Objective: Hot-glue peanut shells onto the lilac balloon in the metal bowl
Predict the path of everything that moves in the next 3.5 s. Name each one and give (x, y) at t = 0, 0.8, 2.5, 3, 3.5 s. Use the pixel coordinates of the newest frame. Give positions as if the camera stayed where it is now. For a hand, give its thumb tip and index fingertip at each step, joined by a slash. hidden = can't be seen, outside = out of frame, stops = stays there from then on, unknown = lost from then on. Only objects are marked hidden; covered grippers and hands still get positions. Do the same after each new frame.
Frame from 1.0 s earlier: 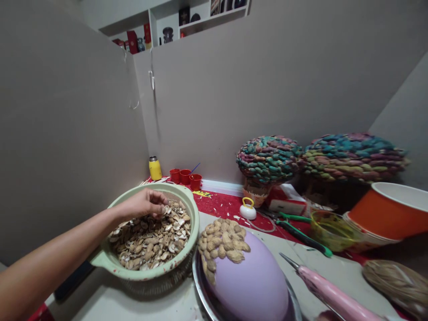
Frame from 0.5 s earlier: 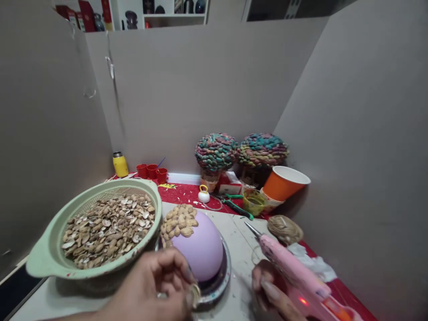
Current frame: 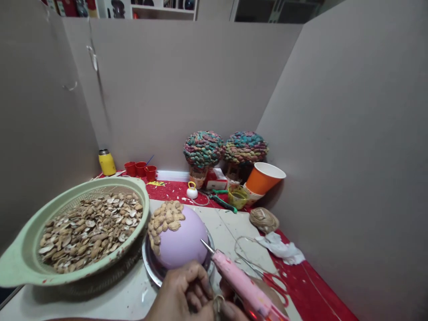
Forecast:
pink hot glue gun: (246, 290) (266, 288) (281, 268) (283, 270) (283, 271)
peanut shell: (218, 306) (231, 300) (241, 270) stops
left hand: (235, 318)/(208, 300) outside (140, 316)/(147, 313) unknown
right hand: (222, 294)/(216, 278) (234, 289)/(239, 302) (243, 264)/(244, 270) (244, 264)/(244, 271) (242, 265)/(241, 272)

